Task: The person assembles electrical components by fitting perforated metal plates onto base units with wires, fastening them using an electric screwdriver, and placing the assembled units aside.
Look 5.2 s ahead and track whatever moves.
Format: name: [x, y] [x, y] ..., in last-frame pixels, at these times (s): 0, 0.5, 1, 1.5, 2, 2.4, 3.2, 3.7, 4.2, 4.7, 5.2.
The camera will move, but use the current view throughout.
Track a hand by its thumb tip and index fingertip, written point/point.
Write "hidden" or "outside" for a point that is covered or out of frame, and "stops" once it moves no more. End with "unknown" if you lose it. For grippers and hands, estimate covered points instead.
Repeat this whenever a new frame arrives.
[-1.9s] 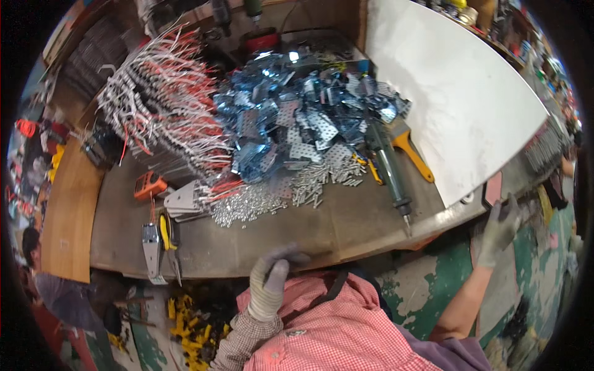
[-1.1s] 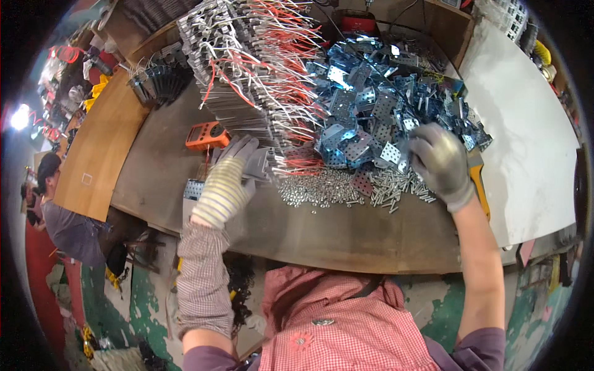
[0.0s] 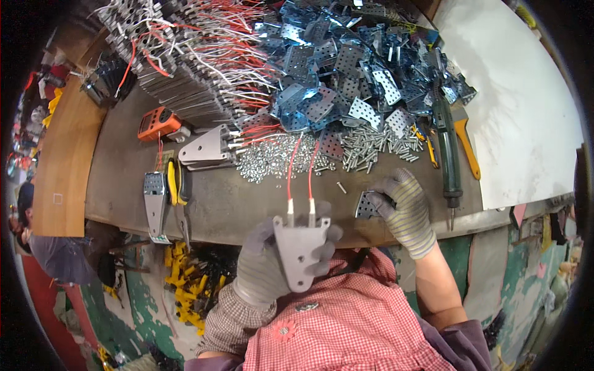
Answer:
triangular metal heating unit with red wires: [301, 249] [341, 266] [312, 251] [308, 245] [322, 251] [322, 251] [338, 258] [372, 190] [351, 210] [334, 224] [331, 221]
perforated metal plate: [371, 205] [336, 241] [308, 222] [301, 217] [318, 220] [316, 213] [328, 205] [377, 169] hidden hidden hidden
perforated metal plate: hidden hidden hidden hidden hidden hidden hidden hidden [350, 190] [321, 198] [318, 193]
small silver screw: [342, 187] [342, 187] [342, 187] [344, 188] [336, 219] [327, 230] hidden hidden hidden hidden hidden
left hand: [271, 216]/[322, 203] [337, 262]/[352, 239] [297, 233]/[317, 219] [287, 224]/[314, 214] [308, 228]/[326, 221] [305, 225]/[322, 221] [329, 244]/[340, 218] [316, 137]/[312, 124] [327, 220]/[333, 207] [301, 194]/[302, 178] [298, 193]/[291, 175]
right hand: [377, 198]/[379, 190] [342, 233]/[343, 223] [362, 175]/[356, 158] [352, 192]/[352, 184] [346, 223]/[346, 217] [343, 233]/[343, 225] [334, 257]/[312, 237] [367, 214]/[381, 164] [362, 215]/[349, 179] [343, 241]/[323, 191] [335, 238]/[327, 188]

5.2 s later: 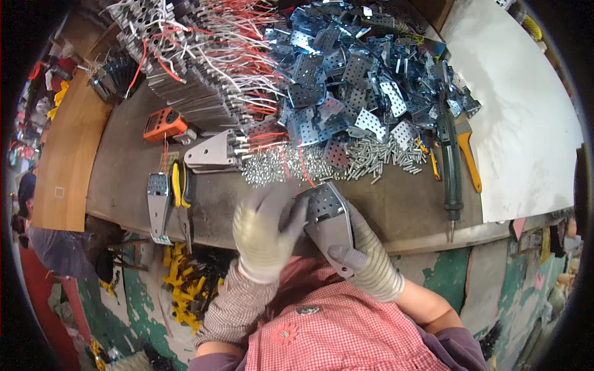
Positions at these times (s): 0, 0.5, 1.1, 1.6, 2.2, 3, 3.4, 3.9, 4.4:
dark green electric screwdriver: [450, 164] [450, 164] [420, 199] [417, 200] stops
left hand: [300, 203]/[294, 186] [337, 228]/[324, 190] [337, 227]/[322, 189] [335, 226]/[321, 188] [323, 219]/[304, 177] [303, 220]/[300, 209] [318, 224]/[316, 216] [324, 228]/[317, 217] [326, 223]/[318, 213]
right hand: [336, 249]/[330, 198] [432, 177]/[462, 150] [457, 184]/[442, 175] [447, 186]/[439, 179] [449, 186]/[437, 173] [449, 185]/[433, 185] [448, 187]/[437, 180] [447, 185]/[435, 173] [447, 185]/[433, 185]

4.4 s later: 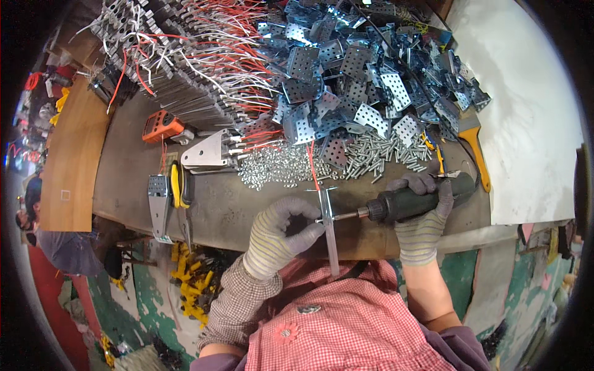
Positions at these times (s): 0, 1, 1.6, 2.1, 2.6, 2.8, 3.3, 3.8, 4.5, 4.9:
triangular metal heating unit with red wires: [330, 233] [331, 234] [331, 235] [333, 235] [331, 234] [326, 235] [321, 214] stops
perforated metal plate: [329, 205] [329, 206] [332, 206] [333, 206] [331, 206] [331, 215] [332, 242] stops
perforated metal plate: [322, 206] [322, 208] [324, 206] [325, 204] [323, 208] [323, 217] [323, 243] [329, 242] [324, 243] [324, 242]
small silver screw: [322, 220] [322, 222] hidden hidden [324, 221] [319, 231] hidden hidden hidden hidden
left hand: [322, 225]/[314, 215] [319, 228]/[311, 221] [321, 214]/[317, 214] [325, 217]/[320, 217] [293, 200]/[303, 206] [307, 187]/[307, 195] [328, 266]/[317, 222] [347, 261]/[334, 198] [280, 204]/[285, 187] [283, 196]/[283, 190]
right hand: [453, 186]/[437, 185] [451, 186]/[437, 186] [452, 186]/[441, 178] [446, 186]/[439, 179] [467, 191]/[440, 171] [462, 187]/[432, 163] [456, 188]/[446, 176] [453, 190]/[446, 179] [454, 190]/[436, 193] [452, 191]/[437, 167]

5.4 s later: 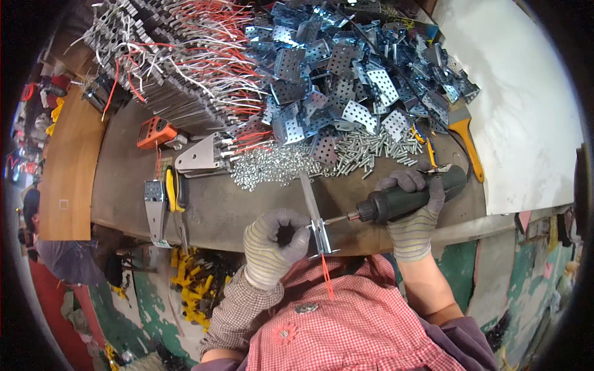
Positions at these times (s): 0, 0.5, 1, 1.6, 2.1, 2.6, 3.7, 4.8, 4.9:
triangular metal heating unit with red wires: [314, 212] [317, 226] hidden hidden hidden [301, 239] [143, 212] [147, 217] [147, 217]
triangular metal heating unit with red wires: [199, 155] [199, 155] [199, 155] [199, 155] [199, 155] [199, 155] [199, 155] [289, 234] [297, 234]
perforated metal plate: [325, 237] [317, 245] hidden hidden hidden [304, 244] hidden hidden hidden
perforated metal plate: [316, 238] [310, 247] hidden hidden hidden [295, 246] [143, 197] stops
perforated metal plate: hidden hidden hidden hidden hidden hidden hidden [372, 195] [365, 229]
dark green electric screwdriver: [408, 198] [418, 198] [418, 196] [418, 197] [415, 194] [400, 204] [443, 130] [449, 155] [449, 155]
left hand: [304, 229]/[299, 221] [292, 228]/[284, 220] [317, 237]/[305, 221] [329, 240]/[290, 212] [325, 233]/[296, 211] [286, 225]/[303, 206] [151, 209]/[125, 199] [224, 218]/[297, 205] [233, 215]/[303, 204]
right hand: [441, 179]/[429, 163] [434, 185]/[418, 184] [427, 181]/[409, 172] [420, 182]/[405, 185] [417, 177]/[402, 180] [418, 181]/[402, 184] [453, 169]/[468, 138] [367, 192]/[364, 176] [371, 231]/[368, 215]

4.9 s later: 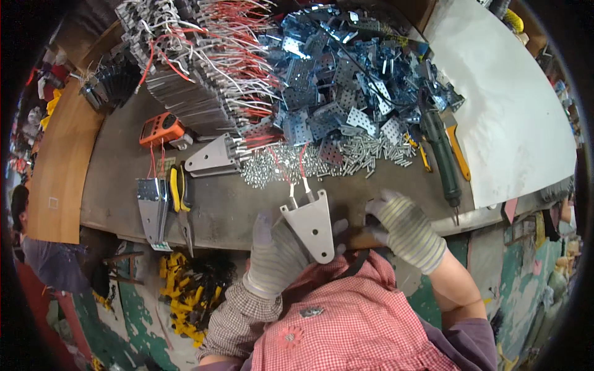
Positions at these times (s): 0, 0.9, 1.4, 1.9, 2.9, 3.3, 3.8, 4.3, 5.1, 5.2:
triangular metal heating unit with red wires: [311, 226] [312, 248] [307, 246] [315, 243] [338, 245] [356, 194] [373, 186] [347, 218] [333, 223] [335, 211]
perforated metal plate: [373, 220] [312, 220] [304, 217] [314, 209] [331, 211] [357, 175] [372, 153] hidden hidden hidden
perforated metal plate: hidden hidden hidden hidden hidden hidden hidden [338, 190] [325, 194] [323, 192]
left hand: [253, 207]/[316, 198] [293, 228]/[318, 226] [291, 228]/[308, 221] [304, 220]/[318, 221] [334, 233]/[338, 216] [349, 196]/[342, 182] [294, 141]/[286, 138] [315, 196]/[315, 184] [301, 201]/[295, 180] [324, 217]/[303, 179]
right hand: [378, 222]/[376, 206] [359, 164]/[348, 157] [344, 172]/[337, 164] [344, 218]/[347, 209] [336, 230]/[338, 216] [359, 220]/[368, 177] [386, 200]/[378, 163] [362, 237]/[339, 187] [343, 245]/[331, 188] [331, 252]/[328, 191]

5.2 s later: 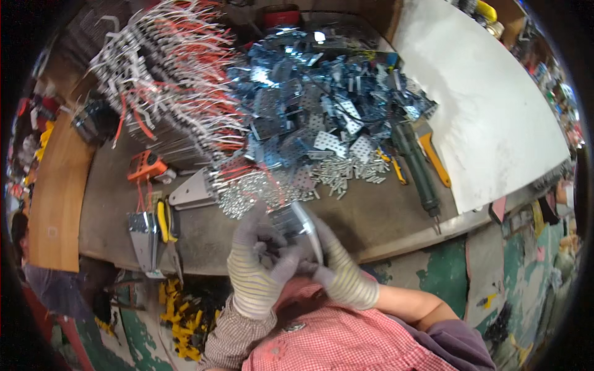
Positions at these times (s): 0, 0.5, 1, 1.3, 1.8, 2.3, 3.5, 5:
triangular metal heating unit with red wires: [304, 237] [295, 251] stops
dark green electric screwdriver: [413, 165] [411, 157] [381, 203] [371, 209] stops
left hand: [291, 244]/[267, 210] [295, 244]/[283, 213] [296, 245]/[282, 212] [297, 247]/[281, 213] [303, 244]/[284, 207] [273, 261]/[259, 232] [283, 245]/[273, 239] [290, 238]/[288, 236]
right hand: [301, 277]/[297, 217] [417, 182]/[433, 151] [405, 184]/[391, 174] [394, 189]/[386, 183] [398, 189]/[387, 180] [397, 189]/[383, 172] [393, 188]/[383, 176] [392, 189]/[385, 190]

